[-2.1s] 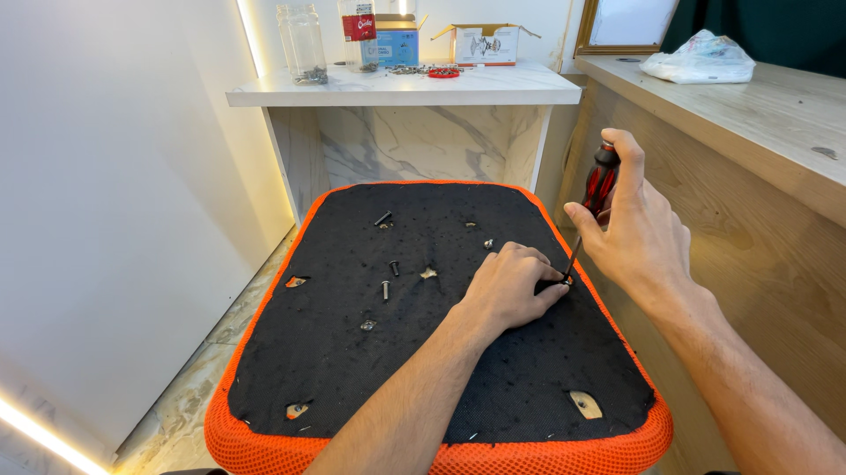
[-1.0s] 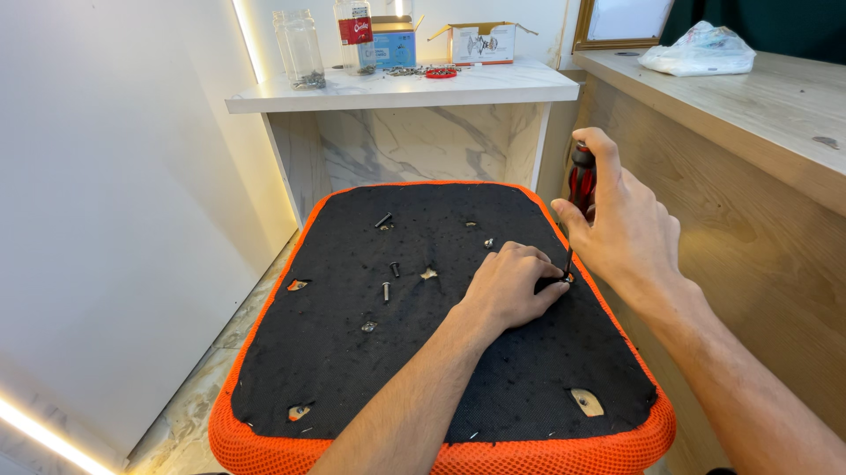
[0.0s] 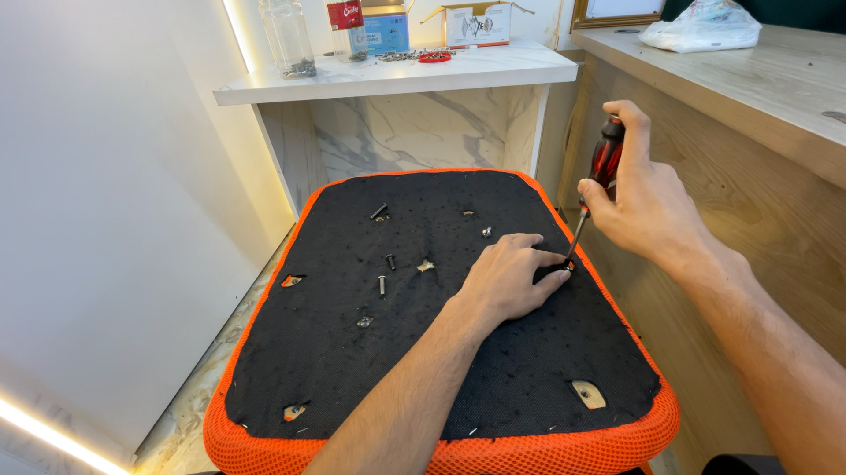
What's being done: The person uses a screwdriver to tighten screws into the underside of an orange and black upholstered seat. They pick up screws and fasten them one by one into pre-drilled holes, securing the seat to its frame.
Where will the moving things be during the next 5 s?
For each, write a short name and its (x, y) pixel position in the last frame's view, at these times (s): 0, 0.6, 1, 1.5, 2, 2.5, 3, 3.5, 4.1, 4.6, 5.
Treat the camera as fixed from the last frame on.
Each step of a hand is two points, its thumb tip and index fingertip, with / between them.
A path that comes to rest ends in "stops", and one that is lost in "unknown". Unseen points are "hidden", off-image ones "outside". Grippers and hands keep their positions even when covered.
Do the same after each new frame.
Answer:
red and black screwdriver: (599, 174) (575, 187) (584, 177) (576, 176) (583, 174) (546, 186) (578, 173) (585, 176) (583, 180) (589, 177) (572, 181)
left hand: (564, 278)/(559, 259) (565, 279)/(559, 262) (565, 276)/(534, 239) (565, 276)/(535, 245) (564, 276)/(535, 245) (566, 278)/(543, 247) stops
right hand: (580, 183)/(616, 102) (558, 203)/(577, 124) (569, 191)/(591, 115) (560, 195)/(583, 112) (566, 186)/(592, 108) (546, 206)/(536, 130) (567, 186)/(577, 115) (573, 191)/(581, 112) (565, 199)/(583, 129) (569, 192)/(595, 122) (555, 199)/(572, 127)

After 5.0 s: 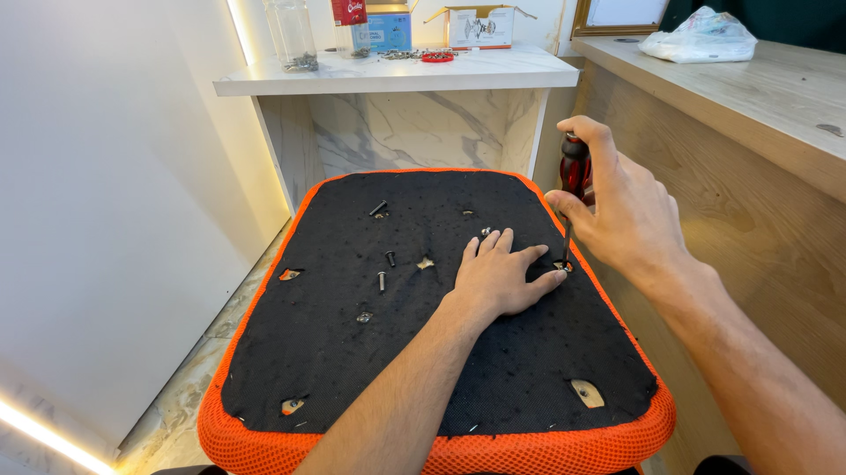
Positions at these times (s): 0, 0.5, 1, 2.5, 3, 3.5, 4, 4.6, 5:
red and black screwdriver: (574, 182) (559, 187) (586, 193) (600, 190) (587, 185) (602, 187) (597, 186) (572, 180) (582, 181)
right hand: (556, 200)/(575, 129) (540, 197)/(556, 133) (595, 156)/(592, 141) (622, 188)/(576, 188) (598, 188)/(566, 186) (617, 187)/(580, 182) (611, 188)/(574, 187) (579, 190)/(558, 191) (590, 189)/(565, 183)

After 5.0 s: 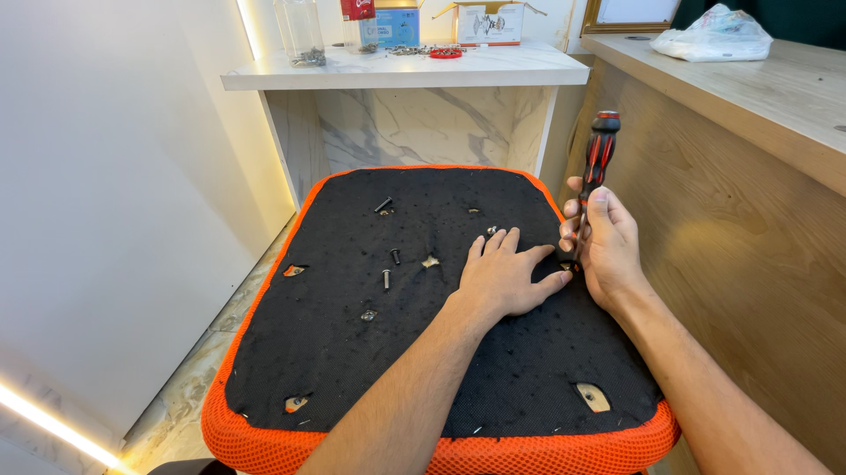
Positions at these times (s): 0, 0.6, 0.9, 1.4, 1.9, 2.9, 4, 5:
right hand: (601, 189)/(575, 183) (599, 189)/(576, 192) (620, 189)/(580, 184) (618, 188)/(581, 185) (612, 187)/(577, 186) (564, 203)/(569, 188) (611, 188)/(580, 187) (601, 187)/(581, 188)

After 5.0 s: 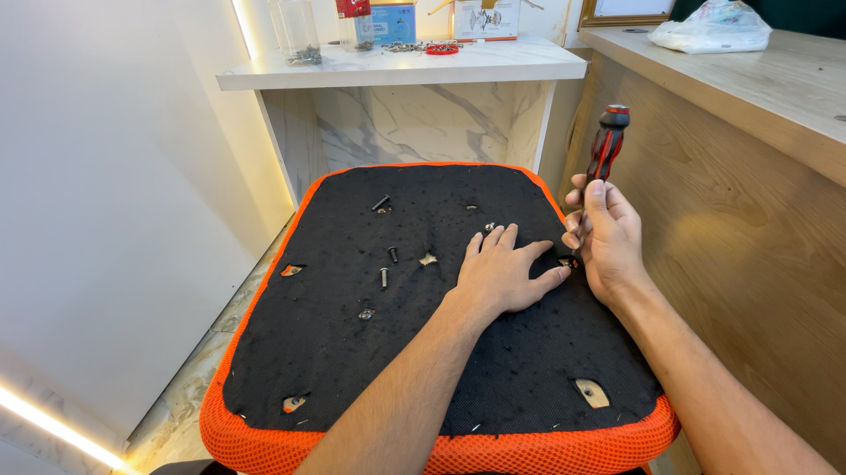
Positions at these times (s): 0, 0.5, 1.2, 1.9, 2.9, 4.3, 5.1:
red and black screwdriver: (598, 172) (586, 177) (598, 175) (594, 178) (595, 173) (580, 178) (578, 180)

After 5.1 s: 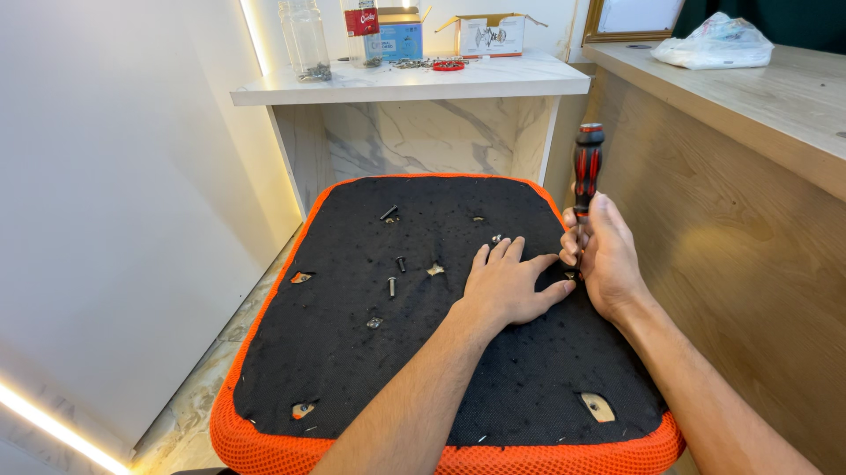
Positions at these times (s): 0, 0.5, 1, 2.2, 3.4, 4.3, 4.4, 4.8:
red and black screwdriver: (583, 193) (615, 189) (624, 193) (588, 187) (607, 194) (618, 195) (611, 195) (622, 197)
right hand: (600, 199)/(577, 196) (620, 195)/(588, 189) (618, 198)/(591, 191) (594, 197)/(579, 196) (618, 197)/(584, 195) (607, 200)/(593, 196) (625, 195)/(585, 194) (610, 198)/(592, 201)

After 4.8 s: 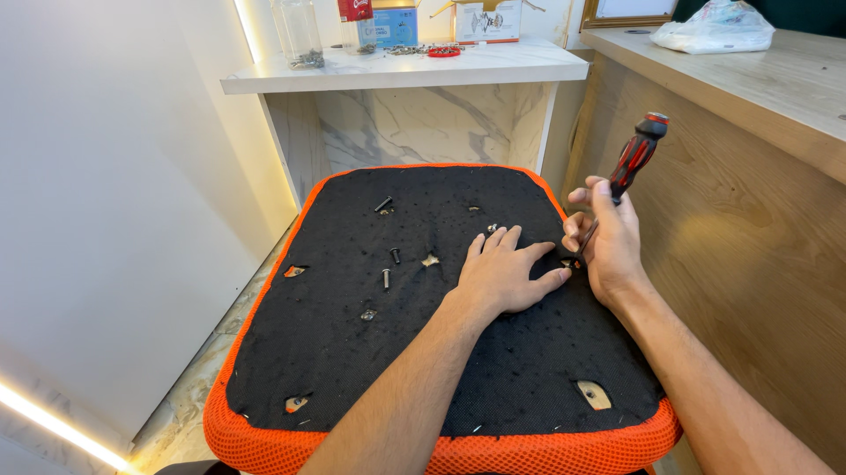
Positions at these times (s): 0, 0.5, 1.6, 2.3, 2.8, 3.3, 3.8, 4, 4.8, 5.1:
red and black screwdriver: (619, 183) (619, 184) (609, 183) (590, 175) (591, 175) (583, 177) (608, 180) (601, 180) (610, 176) (600, 178)
right hand: (607, 184)/(589, 188) (603, 185)/(590, 188) (624, 181)/(581, 181) (593, 183)/(573, 187) (594, 182)/(577, 185) (583, 186)/(579, 185) (599, 182)/(587, 186) (616, 180)/(580, 183) (601, 183)/(579, 190) (594, 182)/(580, 185)

